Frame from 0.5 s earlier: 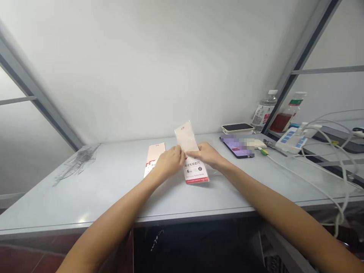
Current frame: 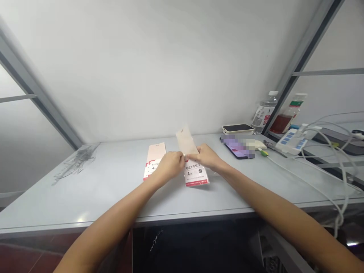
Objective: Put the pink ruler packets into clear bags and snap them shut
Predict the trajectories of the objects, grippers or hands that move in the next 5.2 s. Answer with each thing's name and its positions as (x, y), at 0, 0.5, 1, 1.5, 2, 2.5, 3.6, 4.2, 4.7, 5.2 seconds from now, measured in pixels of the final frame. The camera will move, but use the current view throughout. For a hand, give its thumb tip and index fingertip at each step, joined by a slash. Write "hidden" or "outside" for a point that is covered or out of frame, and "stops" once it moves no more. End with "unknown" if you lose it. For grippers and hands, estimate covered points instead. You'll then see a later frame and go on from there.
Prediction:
pink ruler packet: (192, 156) (191, 159) (190, 158) (191, 156) (190, 156) (190, 157) (190, 148) (161, 159) stops
clear plastic snap bag: (192, 155) (191, 158) (190, 158) (191, 155) (190, 156) (190, 157) (190, 147) (207, 158) stops
right hand: (189, 158)/(191, 162) (188, 159)/(190, 164) (188, 158)/(191, 163) (188, 156)/(190, 161) (187, 158)/(189, 162) (187, 158)/(189, 163) (189, 145)/(187, 151) (201, 151)/(207, 149) (202, 148)/(208, 145) (199, 151)/(208, 151)

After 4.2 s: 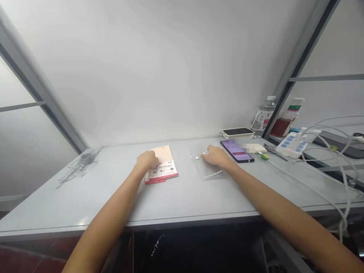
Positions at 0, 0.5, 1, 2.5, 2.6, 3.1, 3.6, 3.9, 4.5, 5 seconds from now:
pink ruler packet: (162, 163) (162, 163) (162, 163) (167, 141) (172, 144) (185, 154) (178, 149) (176, 148) (166, 141) (165, 141)
clear plastic snap bag: (208, 162) (209, 163) (209, 164) (195, 142) (196, 143) (204, 159) (198, 150) (195, 151) (191, 153) (188, 153)
left hand: (158, 162)/(155, 162) (171, 157)/(159, 164) (171, 157)/(159, 164) (172, 141)/(169, 139) (176, 144)/(176, 143) (190, 158)/(192, 158) (182, 152)/(184, 152) (180, 150)/(181, 152) (169, 139)/(170, 148) (166, 140)/(168, 147)
right hand: (202, 154)/(207, 152) (203, 151)/(209, 149) (199, 155)/(209, 155) (194, 145)/(189, 139) (193, 144)/(189, 138) (192, 152)/(192, 153) (192, 146)/(192, 140) (189, 151)/(189, 144) (188, 153)/(194, 136) (188, 152)/(191, 139)

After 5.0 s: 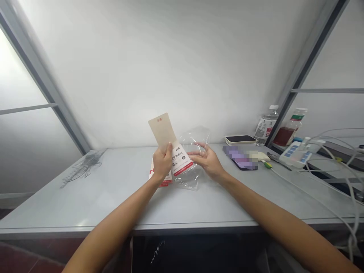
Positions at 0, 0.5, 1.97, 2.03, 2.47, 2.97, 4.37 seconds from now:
pink ruler packet: (170, 146) (170, 144) (184, 163) (184, 163) (186, 168) hidden (185, 180)
clear plastic snap bag: (192, 159) (193, 158) (198, 166) (197, 164) (200, 169) (202, 175) (199, 177)
left hand: (171, 144)/(172, 151) (172, 144)/(173, 152) (184, 153)/(185, 161) (184, 153)/(185, 160) (187, 157)/(187, 162) unknown
right hand: (192, 157)/(195, 144) (192, 157)/(194, 145) (193, 156)/(195, 145) (193, 156)/(196, 143) (197, 150)/(194, 147) (198, 149)/(196, 148) (194, 152)/(193, 149)

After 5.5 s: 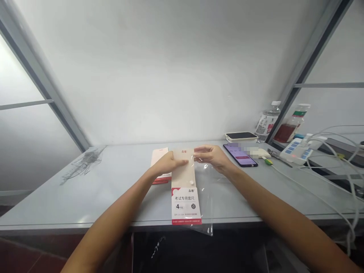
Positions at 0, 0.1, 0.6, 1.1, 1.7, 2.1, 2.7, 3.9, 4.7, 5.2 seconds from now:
pink ruler packet: (185, 185) (184, 184) (183, 185) (180, 193) (178, 193) (175, 195) (177, 180) (184, 167) (182, 153) (172, 142)
clear plastic snap bag: (201, 191) (200, 191) (202, 191) (207, 200) (206, 198) (203, 198) (203, 178) (198, 164) (202, 154) (202, 153)
left hand: (188, 161)/(190, 160) (188, 158)/(190, 159) (188, 156)/(187, 163) (189, 160)/(186, 167) (189, 159)/(188, 165) (190, 162)/(186, 169) (183, 149)/(183, 156) (187, 152)/(192, 150) (186, 156)/(188, 156) (179, 143)/(181, 147)
right hand: (195, 155)/(195, 151) (194, 154)/(195, 151) (195, 153)/(196, 151) (196, 161)/(194, 155) (195, 157)/(193, 157) (194, 158)/(193, 157) (194, 156)/(191, 150) (191, 154)/(194, 147) (198, 147)/(200, 140) (196, 149)/(197, 142)

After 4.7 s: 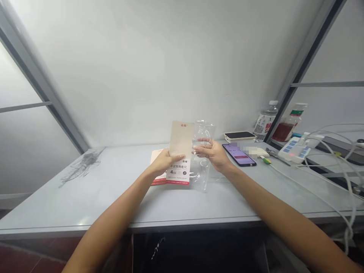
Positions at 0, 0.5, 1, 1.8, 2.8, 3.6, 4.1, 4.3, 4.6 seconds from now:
pink ruler packet: (180, 154) (171, 143) (160, 137) (180, 152) (181, 166) (183, 166) (182, 166) (179, 166) (178, 166)
clear plastic snap bag: (201, 155) (200, 153) (200, 162) (197, 159) (198, 164) stops
left hand: (185, 156)/(187, 157) (177, 144)/(179, 148) (166, 136)/(167, 140) (185, 152)/(180, 141) (177, 145)/(178, 140) (180, 147)/(184, 146) stops

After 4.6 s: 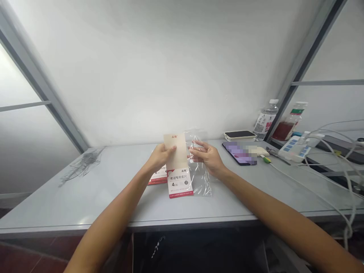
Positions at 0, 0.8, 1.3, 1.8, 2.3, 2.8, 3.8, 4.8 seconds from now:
pink ruler packet: (178, 165) (176, 166) (176, 166) (176, 166) (176, 165) (173, 162) (172, 161) (176, 131)
clear plastic snap bag: (198, 164) (198, 165) (198, 165) (199, 166) (197, 165) (195, 159) (193, 161) (196, 133)
left hand: (178, 146)/(181, 146) (178, 147)/(181, 147) (178, 145)/(183, 146) (179, 146)/(182, 147) (179, 145)/(180, 147) (176, 143)/(177, 145) (175, 143)/(172, 139) (180, 147)/(179, 145)
right hand: (192, 150)/(193, 141) (192, 151)/(193, 142) (192, 150)/(191, 143) (191, 151)/(190, 145) (189, 152)/(189, 147) (188, 160)/(187, 150) (183, 168)/(184, 156) (191, 154)/(189, 148)

